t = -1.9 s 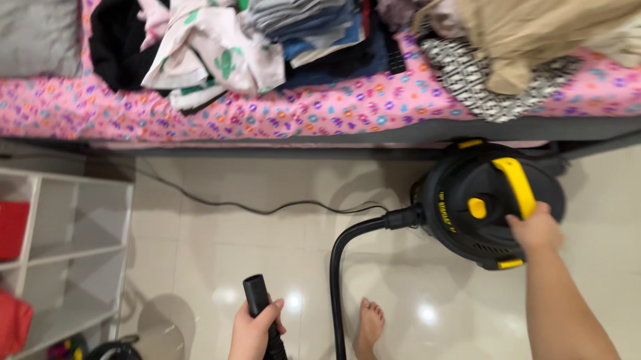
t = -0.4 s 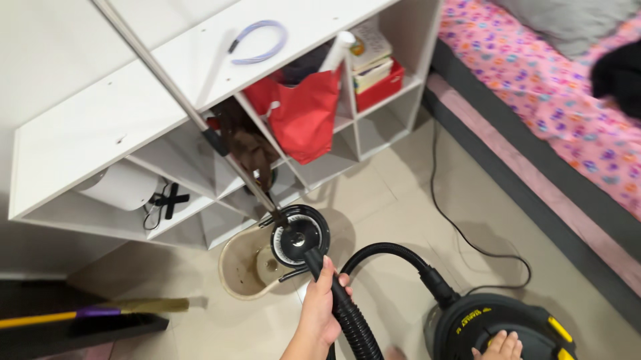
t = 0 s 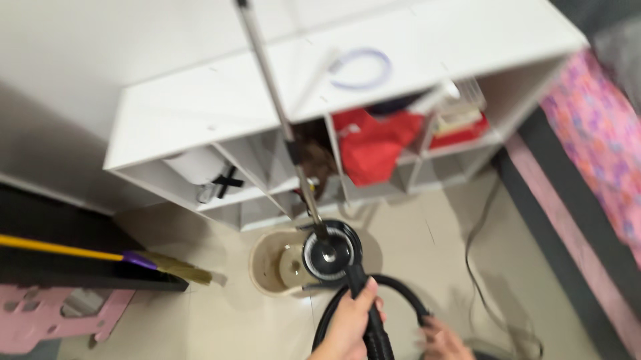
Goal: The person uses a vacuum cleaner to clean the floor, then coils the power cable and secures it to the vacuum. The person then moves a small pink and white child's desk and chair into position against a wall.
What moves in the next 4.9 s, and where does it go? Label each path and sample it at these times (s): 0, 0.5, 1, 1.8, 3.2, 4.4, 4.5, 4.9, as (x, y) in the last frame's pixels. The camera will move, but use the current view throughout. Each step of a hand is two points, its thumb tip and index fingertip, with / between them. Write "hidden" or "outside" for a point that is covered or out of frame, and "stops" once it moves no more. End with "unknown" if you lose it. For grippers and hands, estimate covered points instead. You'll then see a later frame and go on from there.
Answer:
black vacuum hose: (367, 310) (276, 176) (236, 163) (390, 245) (369, 211) (260, 264) (263, 265) (254, 258)
left hand: (372, 281)/(374, 292) (221, 204)/(233, 198) (168, 211)/(182, 211) (240, 250)/(246, 250) (285, 220)/(285, 219) (235, 267)/(233, 265) (236, 268)/(232, 264) (239, 263)/(236, 260)
right hand: (427, 321)/(425, 306) (258, 187)/(269, 147) (218, 160)/(232, 138) (386, 256)/(384, 240) (344, 216)/(345, 210) (248, 259)/(251, 254) (254, 263)/(259, 258) (246, 257)/(246, 247)

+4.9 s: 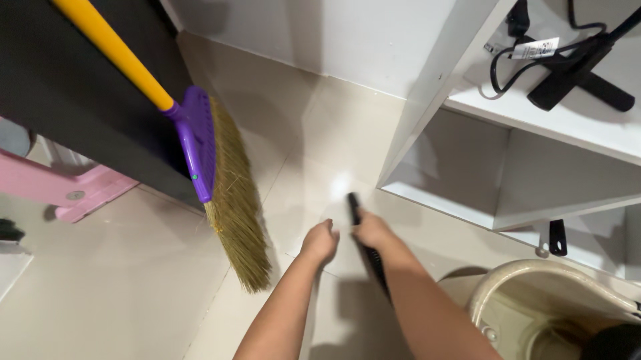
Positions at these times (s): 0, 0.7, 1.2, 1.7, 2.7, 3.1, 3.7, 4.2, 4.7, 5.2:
black vacuum hose: (367, 240) (367, 243) (382, 244) (372, 236) (358, 246) (345, 288) outside outside outside hidden
left hand: (337, 231)/(328, 221) (341, 197)/(333, 191) (361, 182)/(363, 171) (350, 174)/(353, 180) (329, 240)/(326, 249) (322, 252)/(324, 258) outside outside outside unknown
right hand: (355, 230)/(358, 210) (359, 248)/(362, 217) (367, 245)/(376, 210) (365, 250)/(377, 212) (344, 237)/(356, 206) (327, 274)/(334, 249) outside outside outside unknown

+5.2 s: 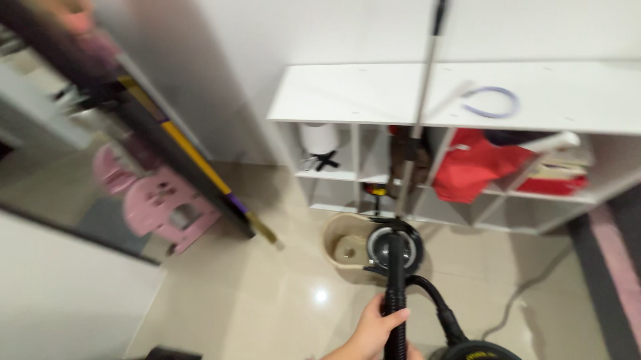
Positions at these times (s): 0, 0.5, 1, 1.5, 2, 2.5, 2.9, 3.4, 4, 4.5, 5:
black vacuum hose: (396, 300) (347, 298) (327, 302) (416, 312) (478, 347) (508, 321) (519, 280) (508, 251) (499, 254) (478, 279) (439, 356)
black power cord: (526, 285) (526, 285) (526, 285) (526, 285) (526, 285) (526, 285) (526, 285) (526, 285) (526, 285) (538, 254) (604, 260)
left hand: (406, 311)/(399, 299) (331, 304)/(334, 279) (327, 299)/(332, 278) (427, 326)/(418, 291) (504, 334)/(485, 318) (541, 316)/(518, 304) (536, 296)/(511, 278) (517, 252)/(499, 247) (510, 261)/(497, 256) (489, 275)/(473, 273) outside
right hand: (376, 346)/(383, 319) (344, 342)/(350, 314) (310, 338)/(330, 320) outside outside outside outside (597, 187)/(592, 185) (539, 181)/(536, 184) (581, 220)/(582, 228) outside

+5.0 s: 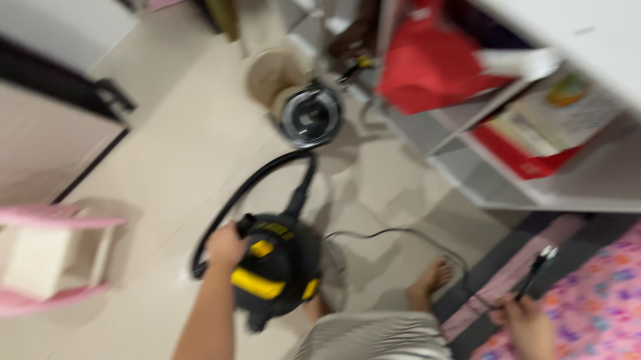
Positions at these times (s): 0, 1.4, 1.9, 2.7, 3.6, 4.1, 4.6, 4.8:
black and yellow vacuum cleaner: (272, 268) (273, 266) (249, 272) (174, 255) (204, 279) stops
black vacuum hose: (228, 210) (192, 236) (185, 241) (161, 296) (157, 319) outside stops
black power cord: (451, 255) (395, 275) (389, 260) (378, 275) (381, 267) (363, 282) (363, 242) (465, 292)
left hand: (248, 239)/(235, 229) (258, 296)/(259, 287) (230, 294)/(228, 283) (162, 257)/(162, 261) (159, 306)/(140, 322) (314, 329)/(331, 322) unknown
right hand: (507, 297)/(500, 302) (388, 303)/(383, 314) (391, 306)/(389, 318) (377, 290)/(382, 296) (387, 277)/(388, 278) (348, 358)/(342, 342) (534, 280)/(526, 272) (588, 235)/(565, 248)

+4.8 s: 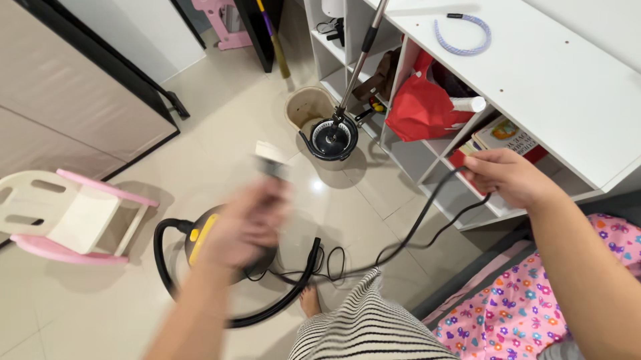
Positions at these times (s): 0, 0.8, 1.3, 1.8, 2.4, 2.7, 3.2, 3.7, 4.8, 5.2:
black power cord: (421, 220) (371, 223) (363, 216) (364, 220) (336, 219) (375, 287) (370, 272) (336, 267) (354, 276) (353, 279)
left hand: (261, 186)/(278, 197) (363, 207)/(373, 216) (370, 221)/(376, 211) (377, 226)/(379, 216) (324, 170)/(335, 169) (344, 292)/(362, 327) (356, 271)/(367, 291) (317, 229)/(332, 244) (345, 282)/(346, 323) (348, 294)/(352, 324)
right hand: (469, 161)/(463, 173) (412, 219)/(404, 223) (415, 226)/(411, 227) (409, 234)/(409, 234) (384, 279)/(384, 273) (408, 252)/(407, 248) (402, 203)/(383, 208) (376, 270)/(378, 279) (370, 257)/(339, 265) (375, 263)/(366, 261)

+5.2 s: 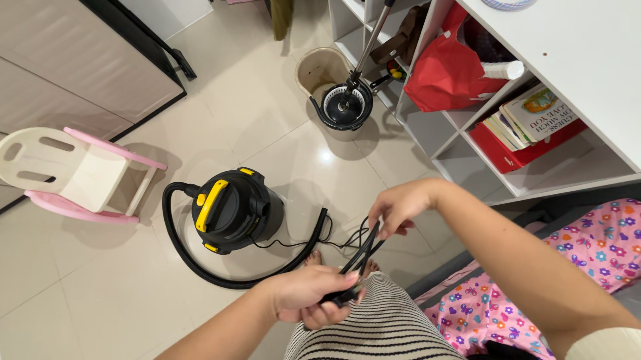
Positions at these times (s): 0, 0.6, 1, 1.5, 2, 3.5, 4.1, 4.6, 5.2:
black power cord: (361, 255) (337, 225) (332, 221) (341, 221) (345, 214) (364, 214) (369, 213) (321, 238) (320, 245)
left hand: (355, 271)/(357, 301) (372, 248)/(367, 246) (340, 204)/(348, 193) (338, 199)/(348, 206) (319, 177)/(330, 182) (334, 202)/(341, 215) (340, 181)/(344, 201) (293, 185)/(293, 211) (297, 204)/(298, 229)
right hand: (384, 239)/(374, 237) (356, 218)/(349, 198) (361, 218)/(359, 204) (361, 230)/(358, 209) (351, 249)/(349, 241) (401, 178)/(380, 192) (405, 190)/(384, 196) (420, 246)/(416, 240) (403, 179)/(414, 192)

